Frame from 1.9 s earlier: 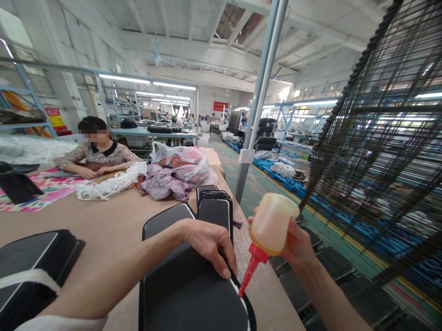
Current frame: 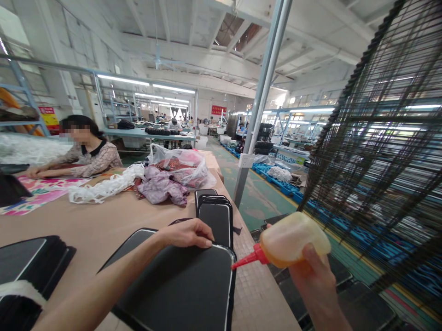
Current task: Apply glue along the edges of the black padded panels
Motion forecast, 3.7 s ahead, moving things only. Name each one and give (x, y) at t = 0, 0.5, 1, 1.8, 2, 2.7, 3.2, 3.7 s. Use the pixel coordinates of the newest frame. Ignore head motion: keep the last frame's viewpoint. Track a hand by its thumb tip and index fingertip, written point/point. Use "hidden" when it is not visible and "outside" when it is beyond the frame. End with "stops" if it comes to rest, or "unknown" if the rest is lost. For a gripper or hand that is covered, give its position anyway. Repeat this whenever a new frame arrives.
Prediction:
glue bottle with red nozzle: (289, 242) (286, 246) (289, 252) (292, 260) (293, 260) (305, 262) (301, 257) (292, 253)
black padded panel: (174, 280) (172, 284) (171, 287) (171, 287) (170, 286) (183, 277) (188, 273) (191, 273)
left hand: (214, 249)/(211, 252) (212, 246)/(208, 249) (211, 246)/(209, 248) (205, 241)/(203, 244) (204, 239)/(200, 243) (199, 230)/(196, 233) stops
right hand: (306, 239)/(299, 217) (302, 244)/(297, 220) (304, 252)/(299, 228) (304, 261)/(298, 236) (307, 263)/(300, 238) (316, 265)/(321, 241) (304, 258)/(315, 245) (300, 253)/(303, 240)

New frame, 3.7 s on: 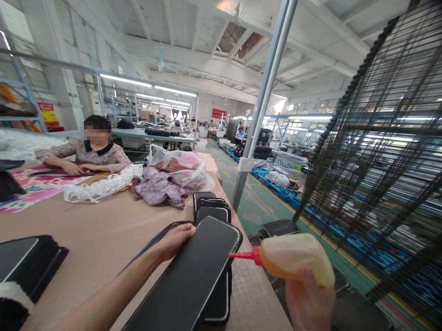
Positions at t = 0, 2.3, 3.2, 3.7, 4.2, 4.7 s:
glue bottle with red nozzle: (292, 258) (248, 257) (243, 263) (242, 265) (237, 267) (233, 270)
black padded panel: (189, 278) (162, 299) (157, 300) (157, 300) (158, 291) (155, 293)
left hand: (200, 230)/(194, 235) (173, 240)/(169, 243) (167, 237)/(165, 241) (168, 236)/(167, 238) (164, 234)/(162, 234) (159, 234)/(158, 233)
right hand: (300, 258)/(303, 245) (258, 258)/(256, 246) (250, 261)/(248, 246) (249, 263)/(250, 244) (243, 266)/(242, 243) (244, 262)/(238, 243)

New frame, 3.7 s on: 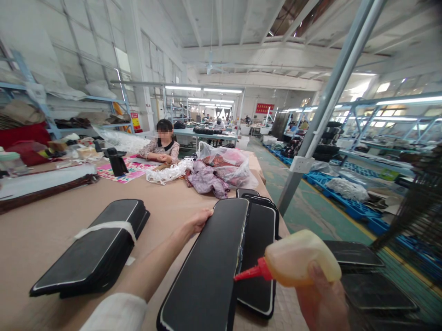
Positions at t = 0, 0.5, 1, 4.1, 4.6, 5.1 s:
glue bottle with red nozzle: (297, 260) (291, 259) (287, 261) (292, 252) (311, 261) (334, 271)
black padded panel: (211, 263) (211, 257) (208, 258) (255, 220) (251, 225) (230, 234)
left hand: (219, 216)/(218, 218) (215, 215)/(214, 214) (211, 214)/(210, 213) (224, 230)/(227, 226) (253, 210)/(251, 190) (237, 214)/(244, 208)
right hand: (308, 260)/(308, 244) (301, 259)/(297, 240) (302, 255)/(292, 239) (317, 255)/(300, 244) unknown

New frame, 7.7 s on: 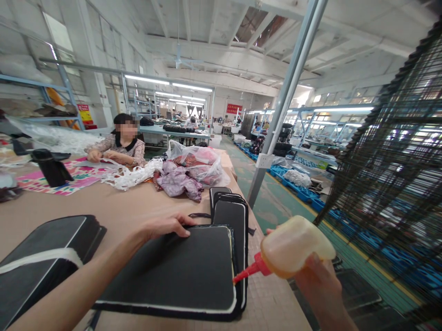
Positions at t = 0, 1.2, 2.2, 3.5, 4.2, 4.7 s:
glue bottle with red nozzle: (291, 248) (298, 254) (287, 249) (275, 259) (269, 267) (258, 279)
black padded panel: (177, 270) (180, 266) (195, 267) (197, 266) (199, 266) (199, 262)
left hand: (189, 239)/(204, 236) (191, 235)/(200, 230) (199, 237)/(205, 237) (204, 228)/(206, 230) (205, 225)/(204, 227) (204, 220)/(202, 223)
right hand: (307, 249)/(290, 225) (309, 256)/(311, 238) (297, 250)/(301, 239) (283, 261)/(288, 246) (280, 266)/(283, 247) (267, 277)/(269, 252)

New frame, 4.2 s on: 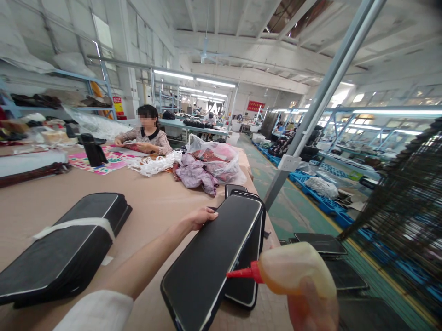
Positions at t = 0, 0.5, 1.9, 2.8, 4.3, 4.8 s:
glue bottle with red nozzle: (291, 270) (278, 280) (297, 267) (284, 226) hidden (279, 250)
black padded panel: (214, 255) (215, 251) (209, 243) (220, 247) (227, 228) (226, 231)
left hand: (223, 217)/(221, 220) (222, 213)/(219, 215) (216, 208)/(212, 212) (225, 218)/(227, 216) (219, 214)/(230, 205) (219, 215)/(230, 206)
right hand: (306, 272)/(308, 253) (290, 279)/(291, 256) (315, 268)/(309, 253) (296, 228)/(301, 220) unknown

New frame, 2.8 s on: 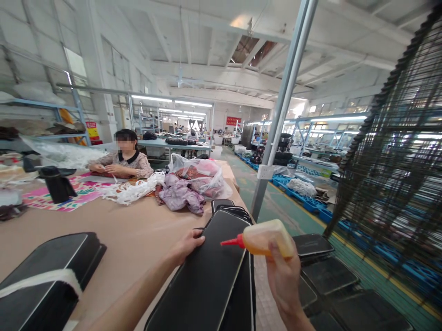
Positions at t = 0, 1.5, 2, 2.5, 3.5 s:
glue bottle with red nozzle: (265, 240) hidden (264, 267) (295, 267) (288, 228)
black padded panel: (209, 276) (212, 253) (212, 257) (206, 253) (188, 295)
left hand: (210, 241)/(213, 238) (202, 238)/(213, 226) (203, 239)/(214, 227) (197, 239)/(206, 226) (173, 271)/(194, 255)

